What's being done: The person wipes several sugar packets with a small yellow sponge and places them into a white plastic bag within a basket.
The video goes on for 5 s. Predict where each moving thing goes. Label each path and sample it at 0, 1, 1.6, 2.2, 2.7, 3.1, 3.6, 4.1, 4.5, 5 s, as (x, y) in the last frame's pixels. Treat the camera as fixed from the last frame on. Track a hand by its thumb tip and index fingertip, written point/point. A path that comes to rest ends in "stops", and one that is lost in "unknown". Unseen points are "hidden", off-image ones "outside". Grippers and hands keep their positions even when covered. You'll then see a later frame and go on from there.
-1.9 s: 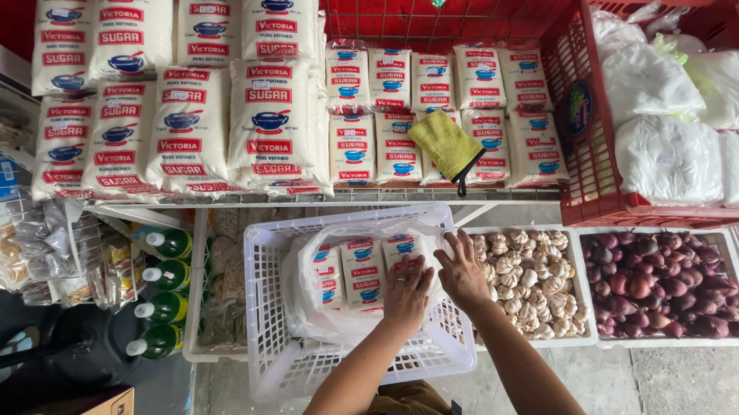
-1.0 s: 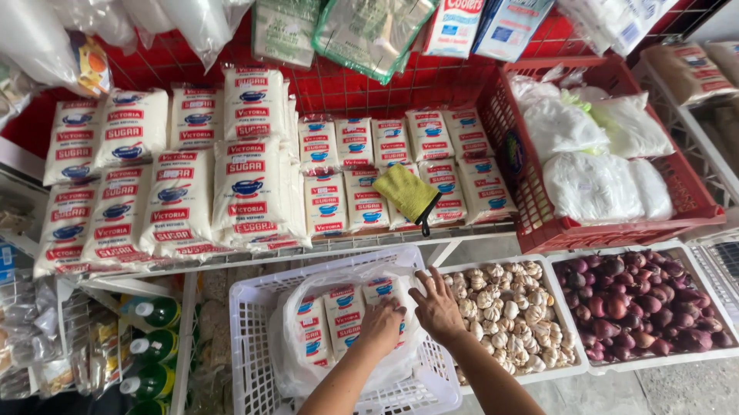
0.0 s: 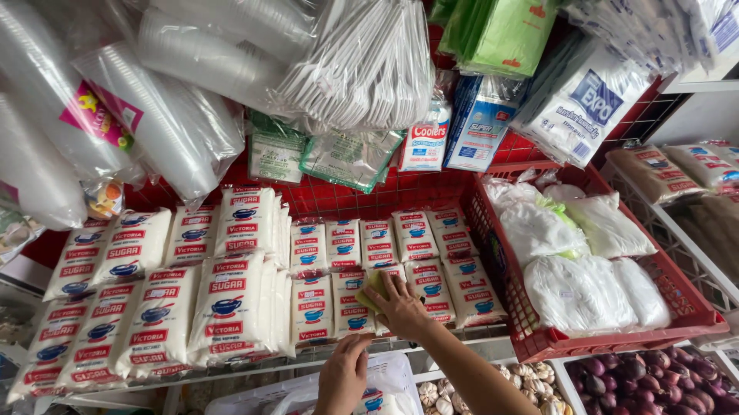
yellow sponge cloth: (374, 288) (465, 270) (379, 325) (301, 330) (358, 339) (385, 388) (362, 357) (327, 341) (347, 347) (390, 280)
small Victoria sugar packet: (395, 308) (395, 308) (370, 322) (344, 354) (335, 321) (356, 348) (332, 363) (360, 377) (345, 345) (339, 338)
left hand: (365, 353)/(369, 337) (397, 354)/(401, 343) (336, 333)/(367, 302) (301, 374)/(328, 332) (347, 391)/(320, 328) (248, 360)/(278, 320) (265, 369)/(315, 339) (325, 354)/(361, 328) (313, 341)/(331, 309) (288, 335)/(327, 312)
right hand: (374, 317)/(363, 288) (456, 301)/(468, 255) (380, 354)/(386, 306) (312, 354)/(298, 310) (363, 344)/(339, 333) (373, 342)/(350, 333) (363, 370)/(372, 325) (337, 360)/(334, 312) (357, 365)/(360, 328) (395, 295)/(390, 269)

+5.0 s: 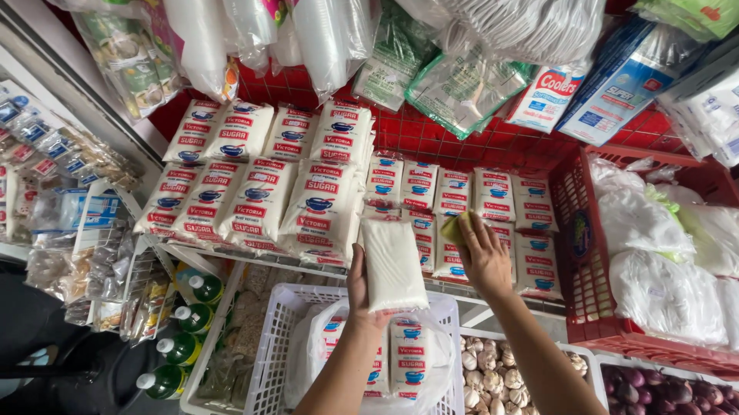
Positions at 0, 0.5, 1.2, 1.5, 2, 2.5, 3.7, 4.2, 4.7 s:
yellow sponge cloth: (456, 228) (473, 244) stops
small Victoria sugar packet: (393, 265) (373, 295) (379, 322) (372, 337) (385, 362) (335, 349) (329, 333) stops
white plastic bag: (375, 375) (375, 375) (375, 375) (375, 375) (375, 375) (350, 386) (356, 389) stops
left hand: (355, 244)/(393, 236) (350, 270)/(374, 249) (373, 336)/(371, 295) (373, 345)/(366, 311) (343, 366)/(344, 344) (302, 376)/(311, 331) (311, 375)/(307, 329) (312, 376)/(310, 329) (320, 360)/(328, 321)
right hand: (455, 244)/(459, 218) (410, 269)/(397, 242) (427, 284)/(406, 265) (394, 322)/(385, 313) (391, 351)/(399, 343) (340, 332)/(351, 326) (316, 360)/(319, 327) (314, 358)/(322, 325) (356, 344)/(353, 322)

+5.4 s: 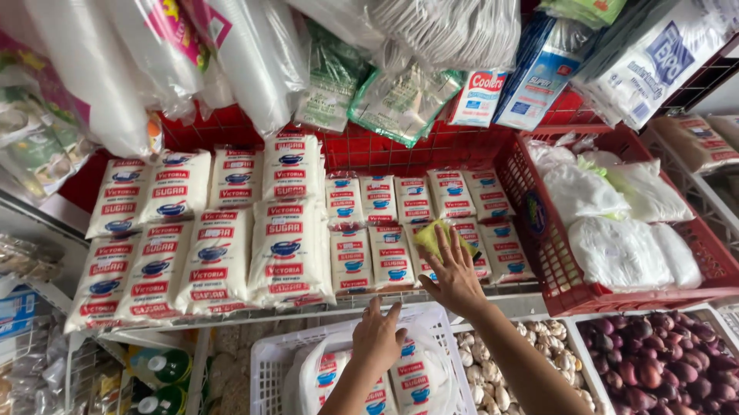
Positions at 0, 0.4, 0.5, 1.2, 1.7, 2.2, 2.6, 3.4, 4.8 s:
yellow sponge cloth: (434, 239) (421, 242) hidden hidden hidden (434, 223) (385, 296) (419, 312) (383, 272)
small Victoria sugar packet: (451, 194) (451, 194) (451, 194) (454, 188) (449, 196) (421, 262) (380, 255) (387, 282) (389, 327)
left hand: (403, 332)/(398, 303) (420, 262)/(417, 250) (436, 229)/(433, 218) (456, 199)/(427, 169) (454, 200)/(428, 185) (413, 258)/(402, 234) (350, 275)/(368, 248) (362, 278)/(369, 249) (363, 287)/(394, 269)
right hand: (421, 277)/(419, 245) (419, 265)/(415, 230) (424, 260)/(425, 229) (418, 255)/(418, 232) (418, 255)/(417, 235) (430, 238)/(433, 219) (385, 326)/(379, 288) (426, 286)/(411, 268) (377, 310)/(360, 270)

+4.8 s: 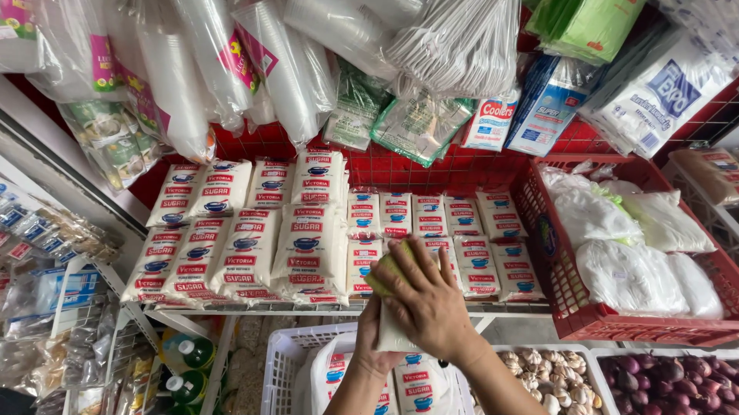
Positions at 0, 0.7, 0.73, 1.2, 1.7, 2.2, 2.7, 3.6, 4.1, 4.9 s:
yellow sponge cloth: (393, 269) (450, 244) (453, 248) (463, 260) stops
small Victoria sugar packet: (396, 323) (385, 321) (385, 322) (408, 322) (398, 352) (390, 399) (388, 384) (387, 385) (384, 388) (383, 381)
left hand: (376, 286)/(406, 272) (356, 306)/(384, 289) (356, 307)/(385, 292) (388, 319)/(381, 284) (388, 366)/(380, 326) (385, 395)/(380, 379) (382, 376)/(379, 367) (375, 403)/(361, 372) (361, 404)/(361, 384) (355, 413)/(351, 371)
right hand: (384, 301)/(372, 264) (432, 261)/(437, 236) (428, 259)/(435, 233) (438, 298)/(407, 281) (433, 312)/(404, 294) (398, 386)/(391, 387) (387, 372)/(386, 369) (399, 386)/(404, 368) (394, 390)/(391, 362) (362, 397)/(366, 362)

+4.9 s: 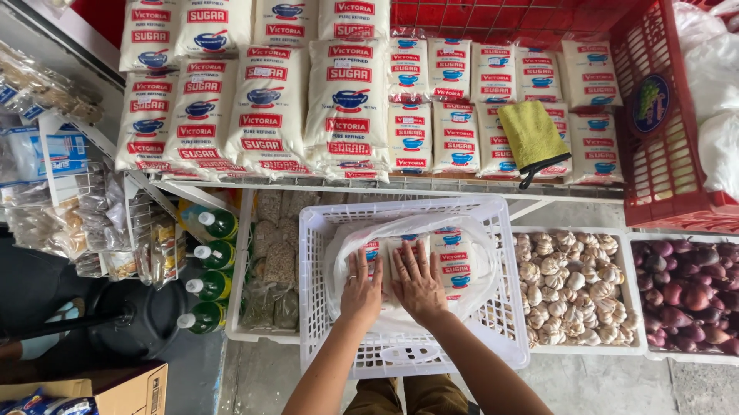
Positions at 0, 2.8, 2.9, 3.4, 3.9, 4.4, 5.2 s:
yellow sponge cloth: (532, 136) (498, 122) (506, 116) (510, 138) (465, 169) (478, 95) (522, 212)
small Victoria sugar packet: (591, 73) (574, 94) (571, 109) (479, 154) (447, 123) (451, 176) (516, 172)
left hand: (381, 292)/(378, 255) (578, 91)/(541, 57) (576, 93)/(545, 72) (470, 160)/(458, 133) (429, 144)/(436, 127) (446, 147)/(444, 118) (527, 130)/(505, 82)
right hand: (392, 281)/(397, 248) (482, 172)/(493, 139) (491, 145)/(502, 108) (489, 166)/(494, 130) (483, 199)/(480, 156) (481, 117)/(476, 65) (526, 168)/(498, 138)

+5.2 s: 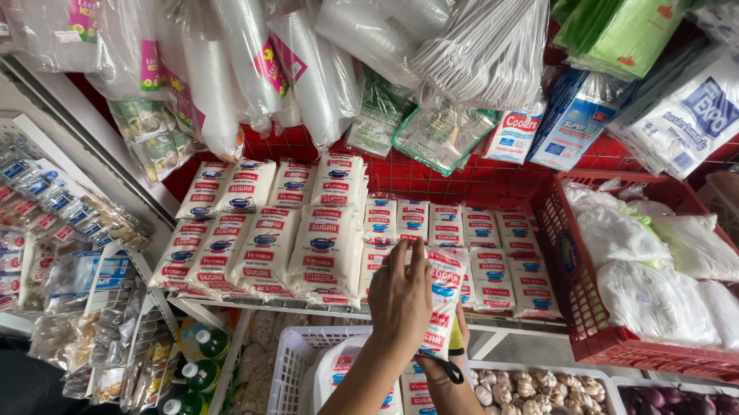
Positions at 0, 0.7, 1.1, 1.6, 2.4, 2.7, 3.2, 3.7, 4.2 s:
yellow sponge cloth: (456, 334) (385, 315) (391, 250) (460, 260) stops
small Victoria sugar packet: (440, 300) (389, 276) (410, 311) (398, 334) (394, 370) (393, 373) (391, 401) (426, 387) (434, 394)
white plastic bag: (381, 390) (381, 390) (381, 390) (381, 390) (381, 390) (381, 390) (381, 390) outside outside
left hand: (432, 269)/(416, 239) (354, 281)/(392, 272) (385, 290)/(412, 283) (372, 317)/(399, 305) (384, 367)/(373, 338) (384, 381)/(381, 347) (392, 403)/(384, 379) (428, 384)/(421, 364) (436, 383)/(422, 363)
right hand: (456, 297)/(434, 274) (377, 353)/(350, 335) (395, 260)/(381, 244) (433, 266)/(436, 244) (433, 346)/(397, 334) (419, 334)/(400, 318) (448, 397)/(441, 382) (474, 395)/(468, 377) (482, 410)/(473, 387)

